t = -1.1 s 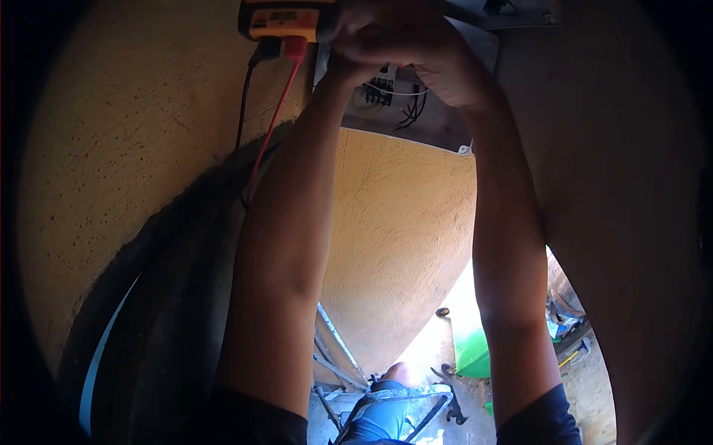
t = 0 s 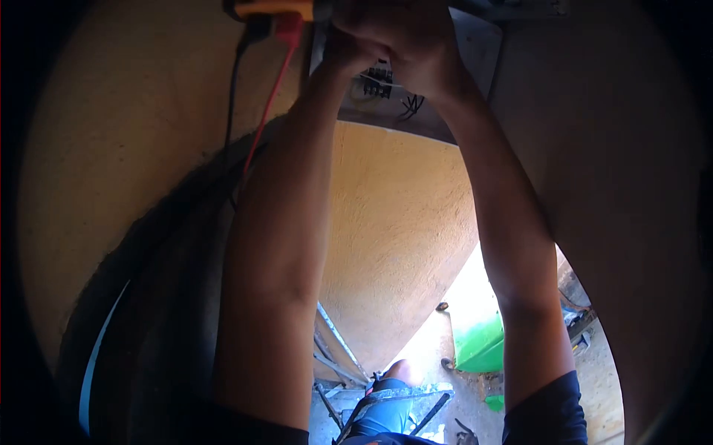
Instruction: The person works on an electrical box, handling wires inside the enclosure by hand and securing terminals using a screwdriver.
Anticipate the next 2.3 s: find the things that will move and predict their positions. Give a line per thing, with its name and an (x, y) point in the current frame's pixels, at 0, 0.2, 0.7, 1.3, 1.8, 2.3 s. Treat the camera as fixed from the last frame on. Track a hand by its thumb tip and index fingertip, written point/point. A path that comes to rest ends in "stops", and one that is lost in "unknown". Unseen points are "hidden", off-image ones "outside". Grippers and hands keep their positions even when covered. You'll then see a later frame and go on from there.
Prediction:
right hand: (339, 33)/(352, 48) (351, 30)/(365, 43) (348, 15)/(356, 37) outside/(368, 22) outside/(359, 18) (438, 328)/(433, 314)

